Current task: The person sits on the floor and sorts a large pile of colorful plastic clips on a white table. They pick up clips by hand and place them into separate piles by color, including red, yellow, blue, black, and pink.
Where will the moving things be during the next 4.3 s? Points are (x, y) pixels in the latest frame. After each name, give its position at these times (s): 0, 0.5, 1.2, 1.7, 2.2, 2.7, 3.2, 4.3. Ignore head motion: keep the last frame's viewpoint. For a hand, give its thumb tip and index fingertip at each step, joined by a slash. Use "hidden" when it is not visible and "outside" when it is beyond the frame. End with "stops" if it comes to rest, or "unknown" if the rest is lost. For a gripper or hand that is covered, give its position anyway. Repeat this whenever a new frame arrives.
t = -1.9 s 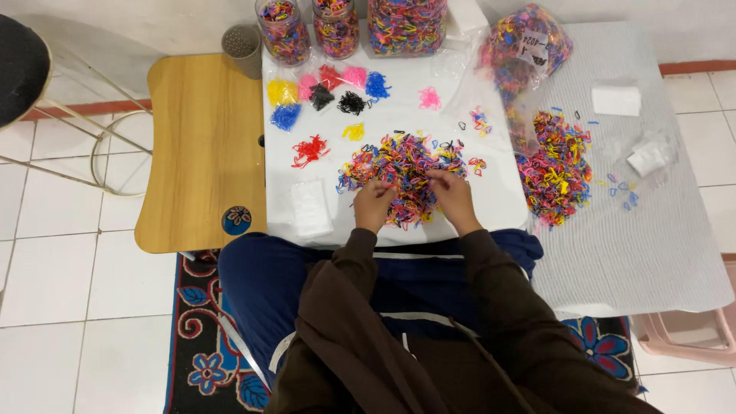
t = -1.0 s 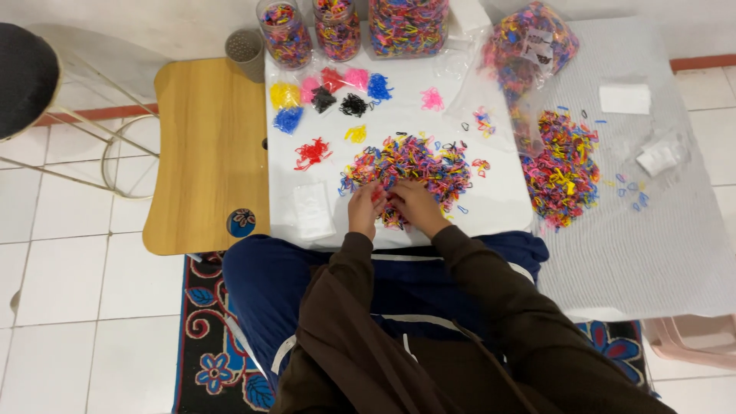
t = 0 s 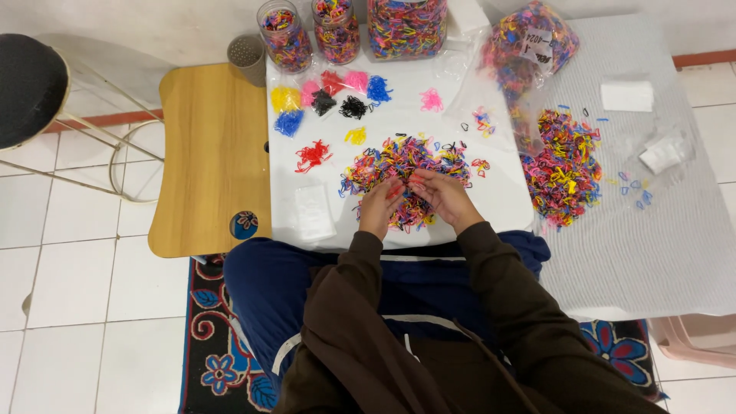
small bunch of red clips: (396, 190) (401, 192) (353, 172) (315, 151) stops
left hand: (389, 183)/(396, 177) (391, 179)/(402, 177) (336, 167)/(347, 161) (279, 141)/(299, 147) (372, 178)/(370, 168) (375, 179)/(374, 174) (371, 169)/(373, 164) (376, 169)/(382, 167)
right hand: (424, 182)/(416, 170) (409, 189)/(401, 178) (429, 180)/(420, 173) (435, 187)/(426, 180) (419, 192)/(413, 183) (410, 201)/(408, 187) stops

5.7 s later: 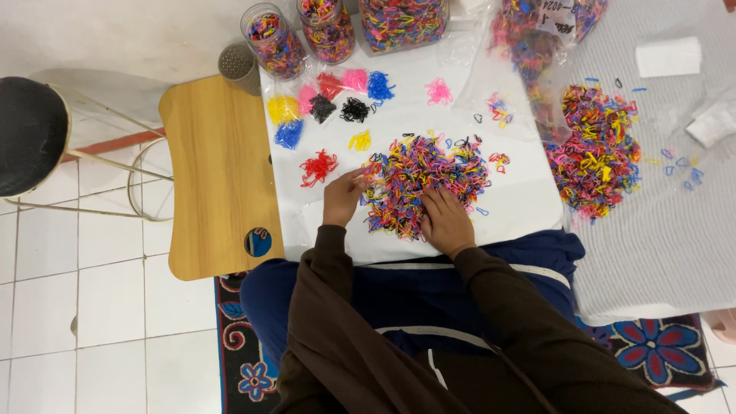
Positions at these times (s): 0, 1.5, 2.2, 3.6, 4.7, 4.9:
few red clips: (367, 174) hidden (375, 177) (381, 183) (396, 183) (398, 186)
left hand: (366, 184)/(366, 170) (384, 175)/(380, 171) (376, 178)/(375, 171) (391, 182)/(383, 180) (404, 188)/(402, 180) (405, 190)/(402, 184)
right hand: (423, 214)/(421, 195) (424, 212)/(421, 193) (424, 213)/(420, 194) (423, 212)/(421, 194) (405, 189)/(403, 183) (408, 191)/(406, 188)

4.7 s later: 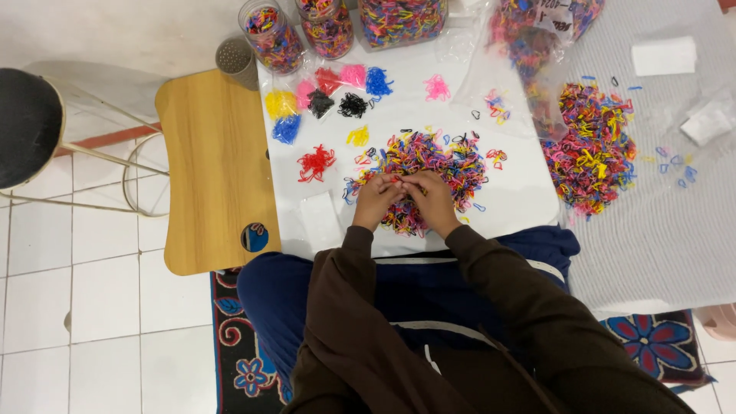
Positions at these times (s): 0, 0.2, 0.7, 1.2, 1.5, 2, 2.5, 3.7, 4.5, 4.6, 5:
few red clips: (393, 179) (395, 183) (387, 173) (343, 122) hidden hidden hidden (331, 148) (314, 161) (314, 161) hidden
left hand: (401, 184)/(399, 176) (402, 186)/(400, 180) (393, 177)/(392, 169) (350, 120)/(345, 115) (348, 113)/(344, 98) (347, 129)/(346, 121) (335, 120)/(338, 122) (342, 141)/(336, 138) (332, 178)/(331, 177) (338, 179)/(336, 176) (374, 193)/(365, 184)
right hand: (403, 185)/(400, 179) (406, 187)/(404, 184) (422, 183)/(419, 176) (417, 190)/(417, 175) (416, 192)/(416, 175) (416, 190)/(417, 174) (425, 167)/(425, 157) (351, 102)/(350, 103) (312, 164)/(309, 162) (316, 162)/(314, 160) (396, 176)/(397, 165)

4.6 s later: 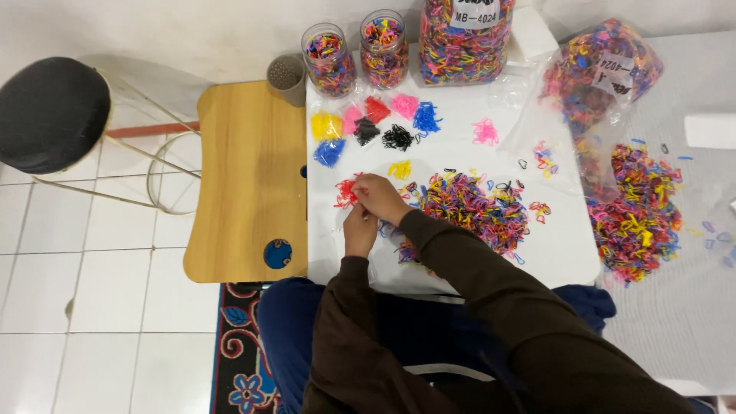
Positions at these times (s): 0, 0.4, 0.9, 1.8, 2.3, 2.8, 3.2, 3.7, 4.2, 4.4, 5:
left hand: (374, 209)/(372, 206) (410, 229)/(400, 218) (415, 235)/(407, 217) (431, 247)/(412, 221) (435, 250)/(417, 221) (433, 249)/(417, 222) (431, 249)/(416, 223) (427, 245)/(416, 221) (425, 242)/(417, 221) (427, 240)/(422, 224) (428, 241)/(426, 235)
right hand: (355, 191)/(352, 188) (434, 215)/(437, 204) (440, 211)/(433, 200) (428, 192)/(431, 174) (461, 200)/(465, 186) (482, 244)/(477, 218) (510, 238)/(510, 224) (521, 234)/(523, 226) (507, 231)/(500, 217) (477, 230)/(466, 217) (433, 235)/(430, 226)

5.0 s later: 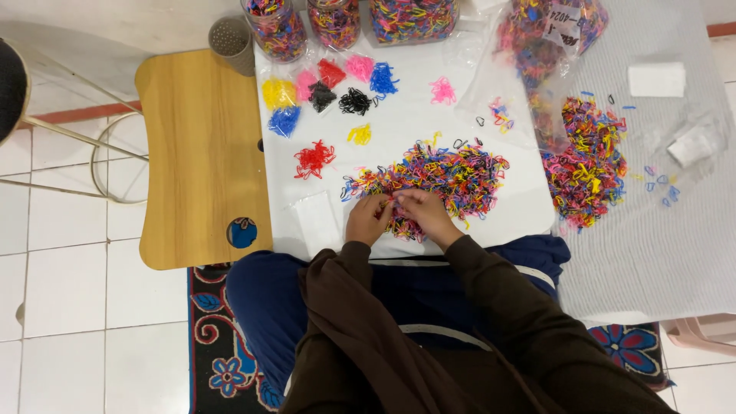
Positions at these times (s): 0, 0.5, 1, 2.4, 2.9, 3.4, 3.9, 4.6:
few blue clips: hidden hidden (347, 202) (375, 185) (409, 182) (425, 171) (423, 149) (379, 77)
left hand: (392, 204)/(389, 198) (391, 203)/(388, 191) (353, 200)/(347, 190) (378, 184)/(377, 185) (410, 185)/(412, 178) (419, 197)/(423, 170) (394, 208)/(372, 176) (399, 212)/(375, 176)
right hand: (396, 197)/(394, 189) (408, 201)/(408, 198) (405, 204)/(408, 201) (403, 204)/(405, 200) (415, 184)/(410, 177) (427, 176)/(424, 171) (428, 135)/(419, 136) (383, 97)/(371, 84)

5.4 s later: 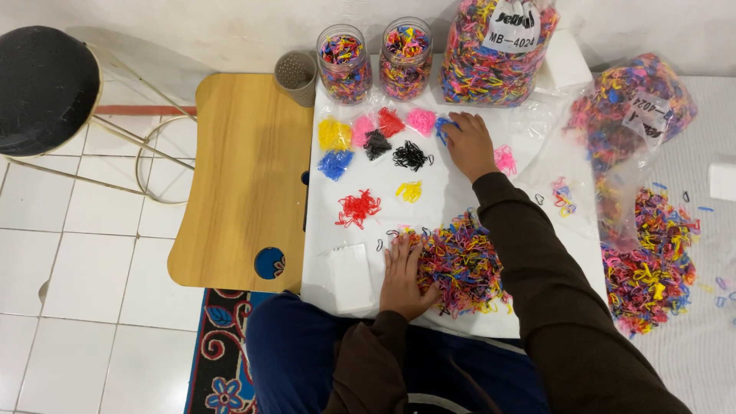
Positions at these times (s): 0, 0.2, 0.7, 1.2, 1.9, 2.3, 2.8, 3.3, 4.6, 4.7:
few blue clips: (444, 128) (446, 125) (456, 140) stops
left hand: (437, 284)/(421, 243) (438, 283)/(422, 243) (439, 285)/(423, 242) (439, 286)/(424, 248) (442, 293)/(431, 254) (443, 293)/(430, 255) (441, 294)/(441, 269) (441, 293)/(436, 267) (437, 290)/(430, 265) (437, 290)/(430, 266)
right hand: (448, 137)/(443, 128) (444, 139)/(442, 130) (482, 199)/(477, 191) (478, 247)/(476, 232) (512, 264)/(508, 248) (479, 271)/(483, 250) (486, 274)/(487, 262) (473, 266)/(474, 259) (512, 308)/(511, 302) (510, 310)/(508, 304)

